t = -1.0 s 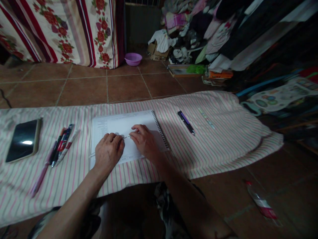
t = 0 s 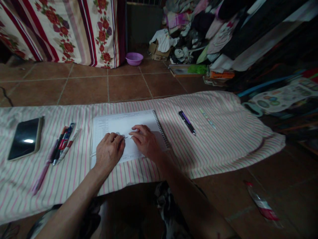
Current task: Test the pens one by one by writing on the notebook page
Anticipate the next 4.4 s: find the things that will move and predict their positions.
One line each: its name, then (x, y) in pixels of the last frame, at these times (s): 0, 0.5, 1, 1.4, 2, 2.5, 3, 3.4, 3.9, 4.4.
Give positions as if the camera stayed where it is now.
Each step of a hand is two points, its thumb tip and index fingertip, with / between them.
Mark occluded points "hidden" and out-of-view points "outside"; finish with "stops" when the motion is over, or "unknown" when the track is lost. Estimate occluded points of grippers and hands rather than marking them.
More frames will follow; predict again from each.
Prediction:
white pen barrel: (109, 146) (110, 146) (109, 146) (106, 147) (99, 150) (95, 151) (94, 151) (96, 150) (99, 150) (101, 149)
thin pen refill: (127, 137) (127, 138) (125, 138) (125, 139) (124, 139) (123, 138) (123, 137) (123, 135) stops
left hand: (123, 141)/(123, 139) (125, 141)/(124, 140) (124, 141)/(123, 139) (123, 143)/(121, 139) (117, 145)/(115, 141) (112, 146)/(112, 142) (110, 146)/(110, 143) (112, 146)/(111, 142) (115, 146)/(115, 141) (118, 150)/(115, 138)
right hand: (133, 137)/(128, 136) (128, 140)/(125, 137) (128, 139)/(126, 139) (130, 137)/(127, 138) (131, 135)/(128, 136) (133, 133)/(131, 134) (135, 131)/(132, 132) (134, 131)/(130, 132) (124, 139)/(120, 135) (118, 148)/(117, 147)

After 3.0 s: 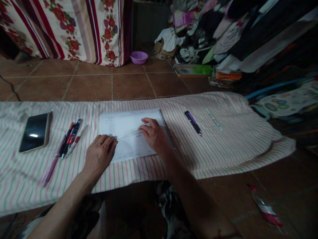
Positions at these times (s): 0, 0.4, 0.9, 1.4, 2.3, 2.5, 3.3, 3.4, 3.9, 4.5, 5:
white pen barrel: (101, 147) (103, 146) (106, 147) (108, 146) (105, 149) (105, 149) (107, 147) (107, 147) (104, 148) (101, 148) (101, 148)
left hand: (117, 143)/(116, 140) (118, 143)/(118, 140) (121, 143)/(122, 138) (124, 147)/(122, 136) (116, 149)/(120, 143) (116, 148)/(119, 143) (115, 147)/(120, 144) (115, 147)/(119, 144) (112, 148)/(116, 144) (109, 148)/(114, 144) (109, 148)/(113, 144)
right hand: (141, 130)/(138, 131) (140, 130)/(136, 130) (131, 137)/(127, 132) (125, 146)/(123, 144) (125, 146)/(123, 144) (125, 146)/(123, 144) (124, 145)/(123, 144) (124, 146)/(122, 145) stops

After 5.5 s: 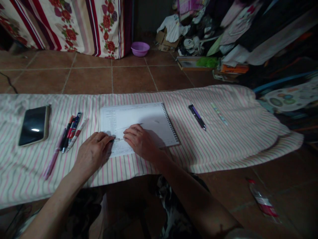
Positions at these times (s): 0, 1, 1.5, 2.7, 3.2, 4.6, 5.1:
left hand: (111, 142)/(114, 138) (106, 144)/(112, 139) (109, 142)/(111, 144) (107, 138)/(110, 142) (106, 138)/(111, 136) (110, 143)/(114, 138) (110, 143)/(114, 138)
right hand: (123, 140)/(124, 141) (124, 140)/(125, 141) (124, 140)/(125, 141) (125, 140)/(124, 139) (124, 141)/(124, 141) (129, 136)/(124, 133) (145, 122)/(141, 118)

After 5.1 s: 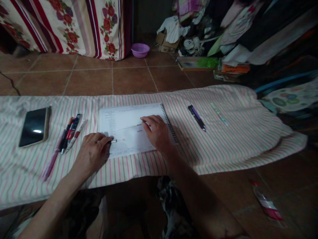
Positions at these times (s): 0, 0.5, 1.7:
right hand: (144, 123)/(140, 120) (132, 133)/(132, 133) (114, 144)/(111, 136)

